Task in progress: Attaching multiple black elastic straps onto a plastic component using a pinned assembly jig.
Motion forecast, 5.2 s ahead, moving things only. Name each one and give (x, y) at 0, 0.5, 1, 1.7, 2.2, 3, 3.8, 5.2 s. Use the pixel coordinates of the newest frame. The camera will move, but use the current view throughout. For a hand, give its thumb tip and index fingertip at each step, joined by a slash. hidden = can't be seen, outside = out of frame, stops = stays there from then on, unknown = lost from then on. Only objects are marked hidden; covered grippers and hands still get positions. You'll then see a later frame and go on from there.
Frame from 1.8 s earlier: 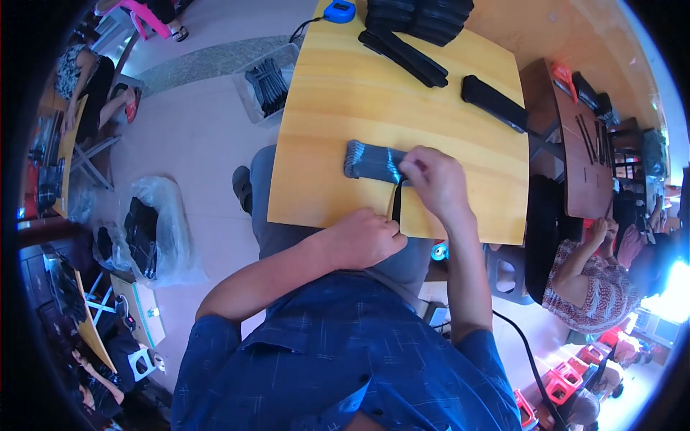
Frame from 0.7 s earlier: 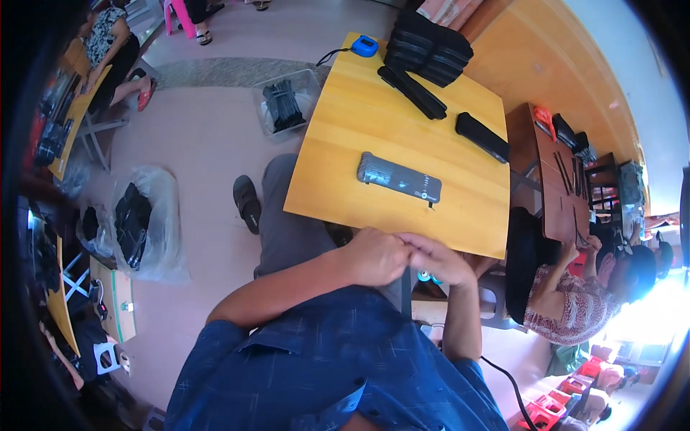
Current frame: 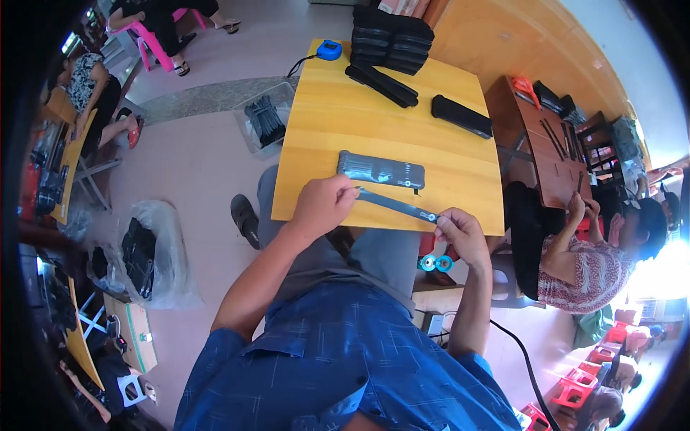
single black elastic strap with white logo: (396, 205) (385, 191) (381, 193) (379, 193) (378, 193) (376, 194) (376, 190) hidden
left hand: (354, 191)/(345, 196) (341, 186)/(335, 192) (337, 183)/(333, 190) (335, 184)/(330, 192) (335, 184)/(329, 192) (331, 184)/(325, 191) (334, 181)/(329, 188) (362, 151)/(351, 126)
right hand: (440, 218)/(435, 223) (428, 194)/(426, 201) (427, 196)/(424, 203) (425, 197)/(424, 206) (424, 199)/(422, 206) (421, 200)/(422, 206) (420, 194)/(422, 202) (405, 149)/(408, 134)

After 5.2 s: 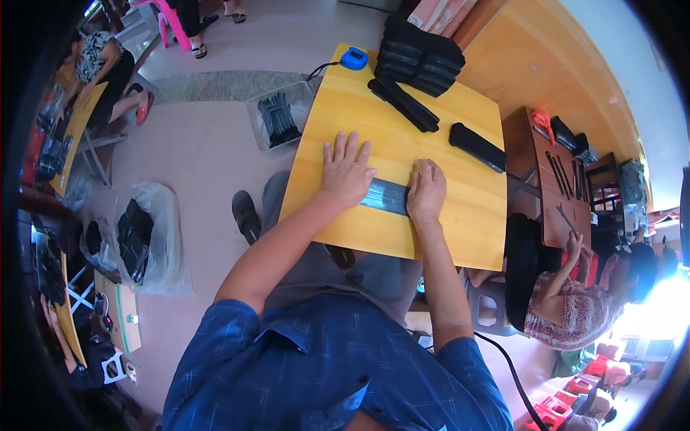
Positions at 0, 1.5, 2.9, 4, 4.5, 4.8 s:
bundle of overlapping black straps with white logos: (379, 195) (390, 197) (485, 191) (492, 163) (483, 144) (475, 147)
left hand: (374, 171)/(366, 143) (353, 183)/(333, 193) (467, 164)/(452, 177) (461, 139)/(454, 146) (454, 125)/(446, 133) (450, 132)/(439, 136)
right hand: (417, 174)/(422, 160) (431, 200)/(435, 191) (488, 207)/(496, 178) (518, 175)/(510, 174) (511, 149)/(508, 154) (503, 150)/(503, 154)

